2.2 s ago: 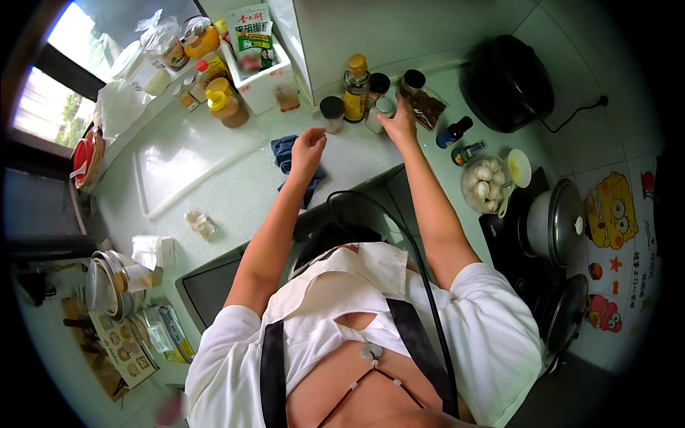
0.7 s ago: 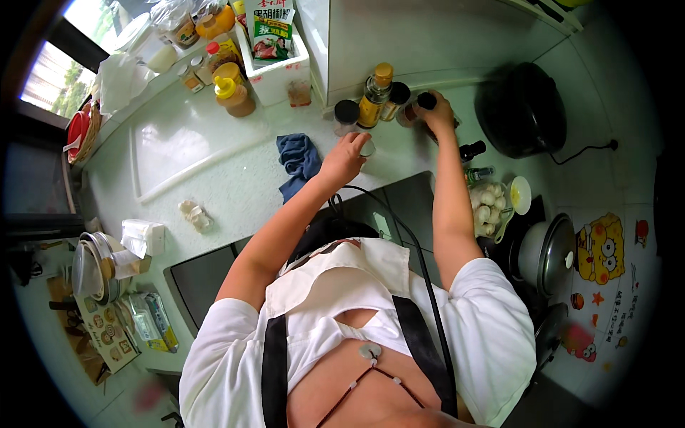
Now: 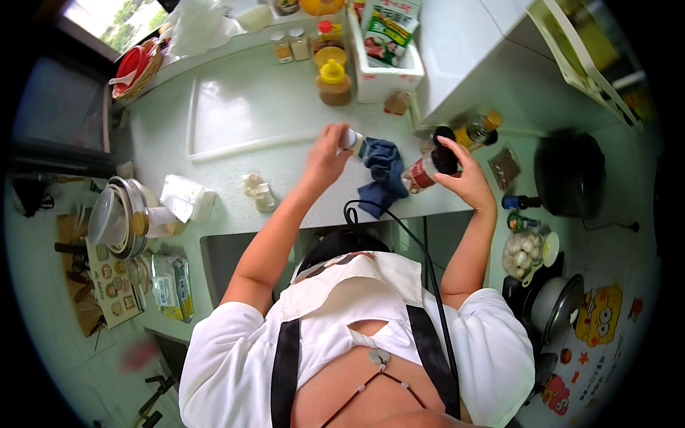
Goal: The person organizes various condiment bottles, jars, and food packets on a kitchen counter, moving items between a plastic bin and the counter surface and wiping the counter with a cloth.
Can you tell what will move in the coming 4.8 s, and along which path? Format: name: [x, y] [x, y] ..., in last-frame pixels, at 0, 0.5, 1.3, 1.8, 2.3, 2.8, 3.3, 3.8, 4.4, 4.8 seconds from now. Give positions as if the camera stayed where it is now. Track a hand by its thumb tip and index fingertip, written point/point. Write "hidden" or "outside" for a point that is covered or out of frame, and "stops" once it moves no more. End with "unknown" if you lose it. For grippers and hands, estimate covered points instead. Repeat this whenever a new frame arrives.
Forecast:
small white spice jar with silver lid: [353, 141] [270, 90] [282, 57] stops
red-labelled jar with black lid: [430, 169] [303, 82] [297, 59] [302, 55] stops
orange-labelled spice shaker with black lid: [487, 137] [487, 137] [487, 137] [487, 137] [487, 137] [487, 137] [487, 137] [487, 137] [488, 155] [484, 175]
left hand: [348, 152]/[347, 128] [279, 98]/[274, 81] [293, 68]/[284, 50] [296, 81]/[290, 77] [290, 88]/[284, 84] [371, 157]/[373, 150] [434, 181]/[438, 174] [422, 160]/[420, 152] [433, 150]/[434, 119] [432, 156]/[432, 126]
right hand: [437, 176]/[441, 140] [311, 90]/[303, 67] [300, 68]/[296, 52] [307, 94]/[314, 79] [311, 114]/[311, 104] [421, 191]/[418, 184] [484, 222]/[484, 216] [477, 163]/[492, 152] [479, 153]/[497, 143] [480, 178]/[498, 160]

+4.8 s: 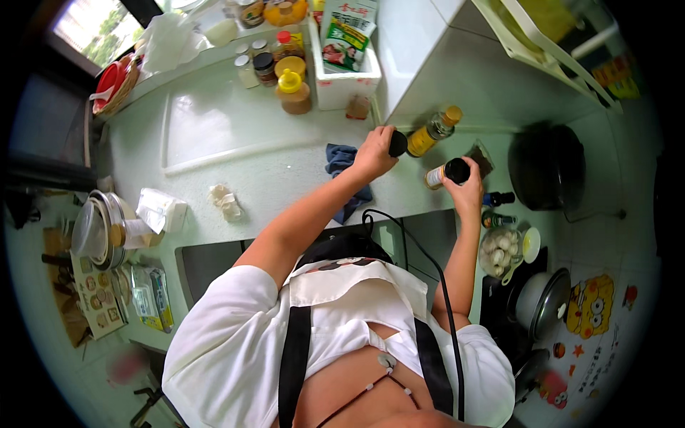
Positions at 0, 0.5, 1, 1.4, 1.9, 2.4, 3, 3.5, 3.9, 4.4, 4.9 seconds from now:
grey spice shaker with black lid: [394, 143] [262, 128] [265, 80] stops
orange-labelled spice shaker with black lid: [446, 173] [330, 137] [267, 114] [258, 102] [276, 102] [268, 99] stops
dark bottle with blue label: [498, 199] [498, 199] [498, 199] [498, 199] [498, 199] [498, 199] [498, 199] [498, 199] [494, 196] [454, 190] [334, 202]
green spray bottle with clear cap: [498, 219] [498, 219] [498, 219] [498, 219] [498, 219] [498, 219] [498, 219] [498, 219] [492, 218] [489, 206] [393, 185]
left hand: [394, 158]/[392, 128] [276, 143]/[266, 112] [278, 95]/[265, 69] [271, 119]/[267, 101] [281, 121]/[277, 106] [314, 151]/[317, 141] [419, 188]/[422, 181] [473, 201]/[479, 179] [481, 205]/[487, 187] [447, 188]/[443, 178] [315, 185]/[338, 181]
right hand: [446, 177]/[464, 157] [343, 150]/[347, 116] [283, 129]/[284, 99] [273, 115]/[275, 88] [288, 123]/[287, 105] [373, 164]/[372, 157] [462, 210]/[461, 206] [499, 222]/[514, 216] [493, 216]/[505, 208] [491, 204]/[501, 197] [403, 177]/[406, 164]

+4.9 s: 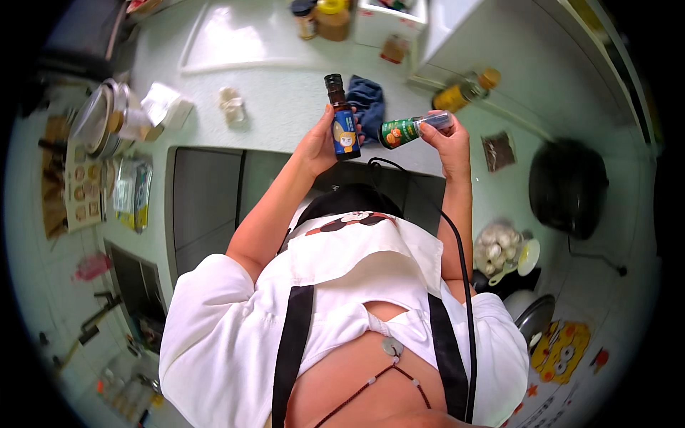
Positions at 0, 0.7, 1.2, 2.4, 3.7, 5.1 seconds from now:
dark bottle with blue label: [342, 121] [234, 71] [212, 62] [231, 66] [234, 63] [235, 59]
green spray bottle with clear cap: [411, 129] [335, 83] [301, 67] [295, 45] [289, 52] [297, 50]
left hand: [328, 104]/[354, 109] [228, 66]/[267, 59] [213, 60]/[248, 51] [231, 64]/[254, 65] [245, 65]/[266, 64] [243, 55]/[261, 56]
right hand: [424, 125]/[430, 115] [342, 80]/[350, 67] [310, 69]/[315, 56] [310, 31]/[310, 20] [293, 34]/[301, 29] [301, 36]/[315, 31]

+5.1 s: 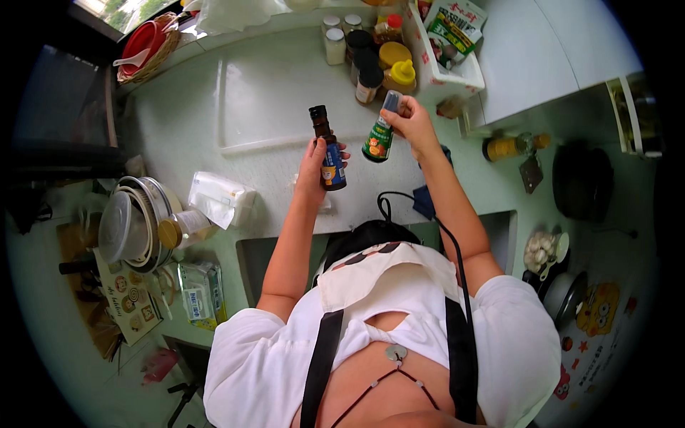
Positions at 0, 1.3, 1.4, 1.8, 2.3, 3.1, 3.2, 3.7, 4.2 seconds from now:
dark bottle with blue label: [329, 152] [335, 60] [337, 60] [338, 64] [341, 68] [338, 60] stops
green spray bottle with clear cap: [381, 129] [345, 77] stops
blue cloth: [427, 196] [427, 196] [427, 196] [427, 196] [427, 196] [427, 196] [427, 196] [433, 182] [416, 174]
left hand: [321, 138]/[331, 134] [342, 73]/[334, 53] [344, 73]/[336, 52] [336, 79]/[331, 63] [339, 88]/[339, 70] [307, 144]/[307, 130] [299, 163]/[297, 150] [305, 202]/[302, 193] [347, 202]/[346, 193]
right hand: [381, 113]/[388, 103] [352, 77]/[353, 60] [353, 78]/[354, 62] [353, 75]/[354, 61] [352, 73]/[352, 59] [393, 105]/[391, 96] [397, 121]/[395, 115] [424, 179]/[429, 157] [410, 172]/[411, 148]

